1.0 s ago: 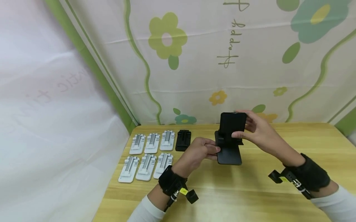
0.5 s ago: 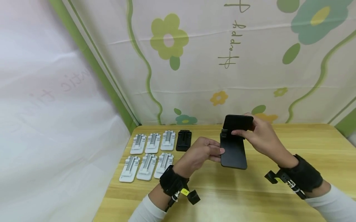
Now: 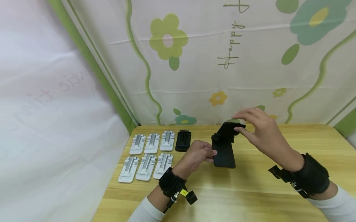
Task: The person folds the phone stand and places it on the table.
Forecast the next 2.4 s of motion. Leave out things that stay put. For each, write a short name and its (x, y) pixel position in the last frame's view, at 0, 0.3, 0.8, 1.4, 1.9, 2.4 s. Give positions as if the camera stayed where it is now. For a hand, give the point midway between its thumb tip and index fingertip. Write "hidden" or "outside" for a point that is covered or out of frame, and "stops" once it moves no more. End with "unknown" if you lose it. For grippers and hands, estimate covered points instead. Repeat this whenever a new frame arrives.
black folding phone stand: (225, 144) (222, 145) (214, 135) (219, 136) (220, 138) (219, 140)
left hand: (218, 152) (215, 150) (209, 138) (210, 137) (213, 138) (218, 143)
right hand: (235, 125) (232, 135) (218, 152) (227, 133) (228, 138) (227, 144)

